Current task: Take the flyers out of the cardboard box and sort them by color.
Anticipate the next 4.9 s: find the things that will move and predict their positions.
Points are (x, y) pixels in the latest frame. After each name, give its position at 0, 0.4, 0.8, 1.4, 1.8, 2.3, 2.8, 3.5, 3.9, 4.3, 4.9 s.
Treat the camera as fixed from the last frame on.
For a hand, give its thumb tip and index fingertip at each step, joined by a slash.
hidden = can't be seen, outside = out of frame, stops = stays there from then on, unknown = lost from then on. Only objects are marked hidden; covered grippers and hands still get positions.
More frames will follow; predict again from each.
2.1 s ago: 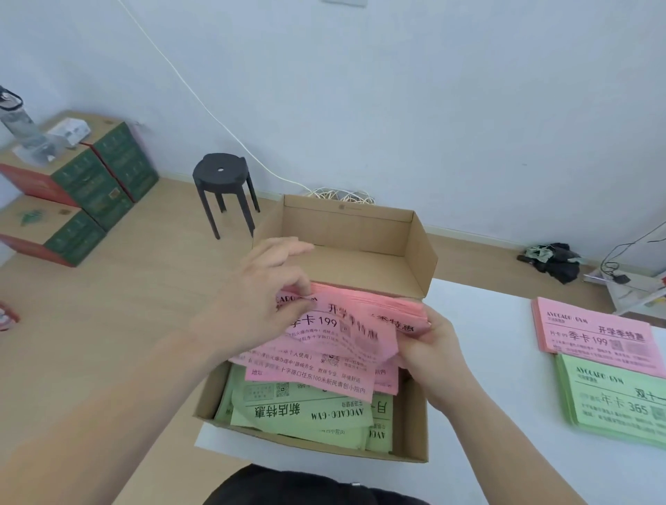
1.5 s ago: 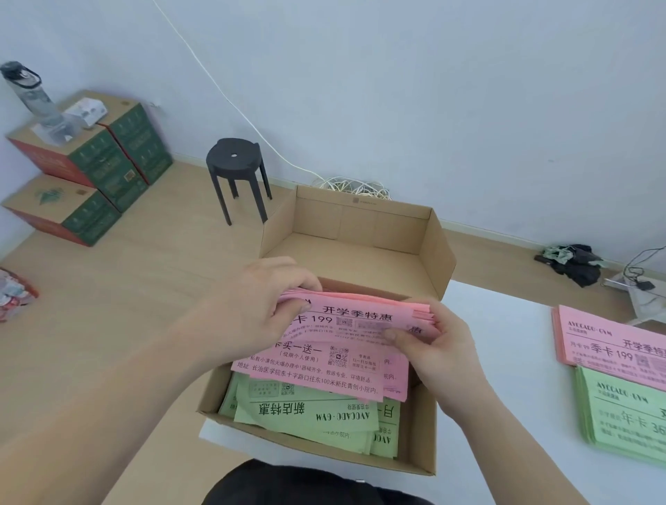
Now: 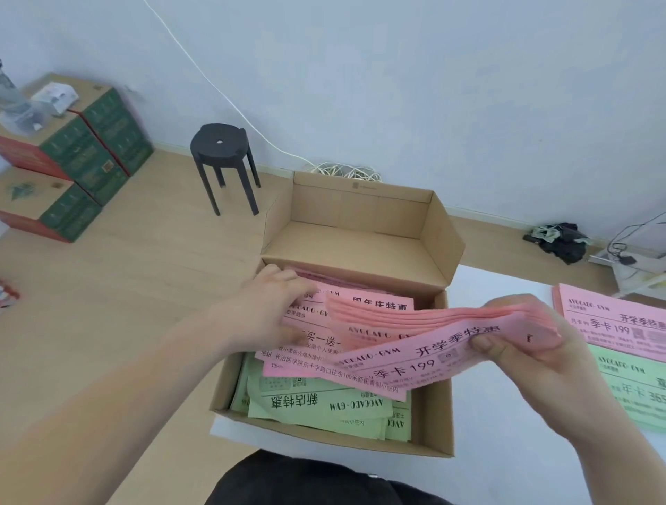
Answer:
stack of pink 199 season-card flyers: (437, 338) (377, 343) (367, 312) (371, 313) (354, 315) (363, 303) (355, 310) (351, 299) (498, 328) (627, 326) (600, 325)
thick stack of pink anniversary flyers: (317, 338) (347, 303) (345, 353) stops
left hand: (309, 338)/(320, 290) (317, 305)/(329, 297) (309, 285)/(332, 295) (304, 313)/(334, 295) (298, 342)/(290, 299) (312, 306)/(307, 288) (308, 306)/(296, 296) (309, 306)/(295, 279) (486, 302)/(474, 283) (612, 300)/(606, 295) (571, 313)/(572, 316)
right hand: (478, 340)/(482, 315) (428, 335)/(428, 315) (408, 311)/(406, 288) (407, 327)/(426, 288) (398, 336)/(403, 295) (407, 314)/(409, 294) (412, 291)/(406, 306) (372, 303)/(393, 288) (573, 331)/(575, 319) outside outside

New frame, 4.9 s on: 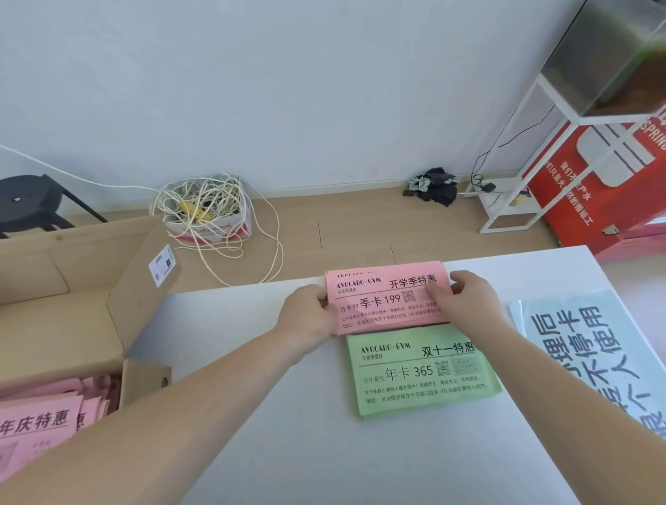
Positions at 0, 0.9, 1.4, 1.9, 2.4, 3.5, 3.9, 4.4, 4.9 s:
stack of pink 199 season-card flyers: (388, 298) (398, 283) stops
thick stack of pink anniversary flyers: (36, 432) (26, 456) (16, 453) (20, 450) (54, 455) (40, 473) (37, 484) (13, 490) outside
left hand: (328, 308)/(334, 309) outside outside outside outside outside outside outside outside
right hand: (429, 283)/(452, 271) outside outside outside outside outside outside outside outside

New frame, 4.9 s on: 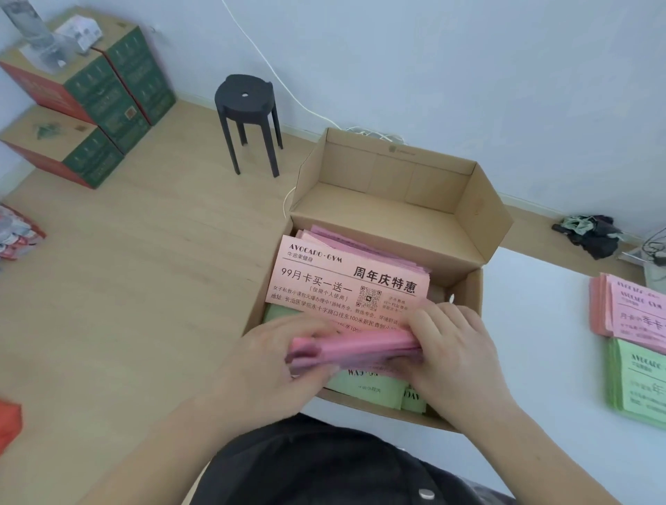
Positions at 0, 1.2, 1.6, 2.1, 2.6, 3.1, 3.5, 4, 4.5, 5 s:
thick stack of pink anniversary flyers: (354, 349) (373, 279) (371, 260) (372, 260) (571, 319) outside outside stops
left hand: (335, 363)/(343, 334) (342, 296)/(333, 264) (345, 277)/(334, 244) (332, 266)/(325, 243) (546, 284)/(576, 283) outside (636, 303)/(645, 286) (636, 338)/(641, 297) (621, 330)/(635, 284) (616, 334)/(633, 286)
right hand: (398, 360)/(410, 332) (422, 295)/(423, 261) (417, 278)/(425, 257) (394, 268)/(421, 257) (632, 340)/(640, 321) outside outside outside outside outside

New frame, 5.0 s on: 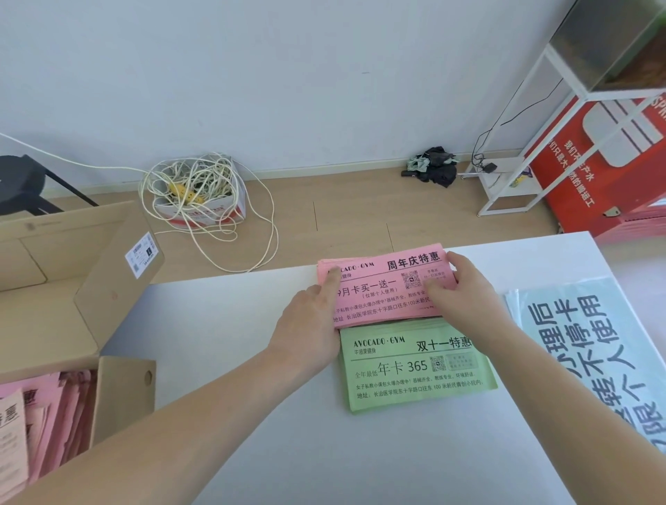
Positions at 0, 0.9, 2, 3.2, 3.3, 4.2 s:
thick stack of pink anniversary flyers: (387, 285) (407, 268) stops
few salmon-colored flyers: (12, 443) outside (29, 468) outside outside (109, 411)
left hand: (333, 324)/(334, 265) outside outside outside outside outside
right hand: (429, 279)/(440, 254) outside outside outside outside (55, 451)/(32, 440)

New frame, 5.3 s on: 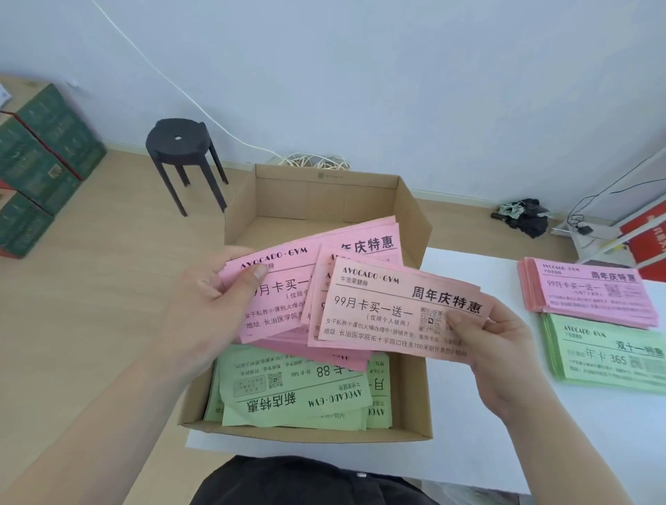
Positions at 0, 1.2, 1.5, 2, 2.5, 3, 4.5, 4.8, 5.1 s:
few salmon-colored flyers: (404, 310) (607, 380) (574, 350) (597, 335) (572, 281) (460, 296) (480, 321) stops
thin bunch of pink anniversary flyers: (297, 281) (603, 385) (593, 367) (583, 317) (562, 329) (551, 388) (594, 393) (601, 386) (626, 363)
left hand: (261, 266)/(271, 258) (565, 340)/(575, 358) (547, 321)/(551, 328) (497, 280)/(508, 285) (477, 290)/(489, 290) (483, 348)/(496, 344) (511, 378)/(516, 375) (516, 370)/(528, 375) (551, 343)/(568, 348)
right hand: (451, 318)/(447, 302) (652, 402)/(647, 384) (643, 378)/(630, 364) (656, 362)/(652, 348) (617, 299)/(618, 286) (520, 301)/(517, 293) (626, 418)/(636, 401) (617, 391)/(608, 391) (658, 366)/(644, 368)

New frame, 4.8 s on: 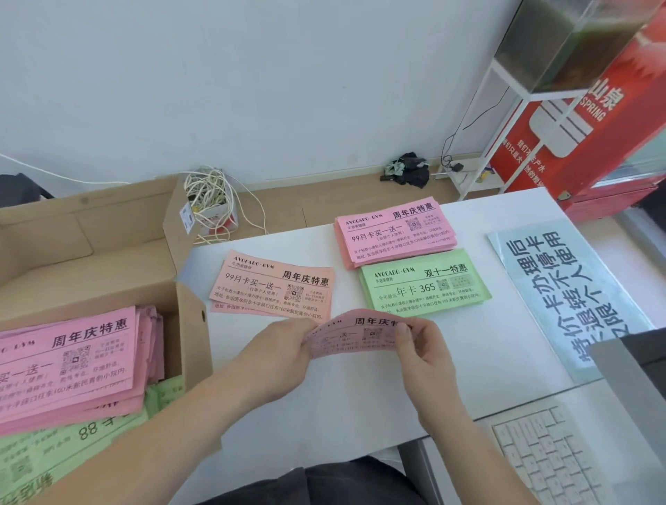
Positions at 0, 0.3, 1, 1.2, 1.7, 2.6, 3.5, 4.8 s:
thick stack of pink anniversary flyers: (395, 231) (395, 231) (395, 231) (395, 231) (395, 231) (410, 208) (366, 222) (227, 241)
thin bunch of pink anniversary flyers: (359, 331) (369, 301) (400, 210) (398, 210) (453, 197) (478, 214) (473, 211) hidden
left hand: (310, 340)/(315, 343) (323, 303)/(337, 302) (351, 219)/(350, 215) (346, 220)/(348, 212) (401, 206)/(398, 199) (374, 228)/(372, 212) (323, 232)/(306, 215) outside
right hand: (401, 324)/(398, 326) (427, 287)/(419, 292) (448, 207)/(439, 209) (445, 209)/(436, 209) (501, 202)/(495, 192) (479, 208)/(488, 197) (392, 208)/(398, 199) (98, 294)/(106, 307)

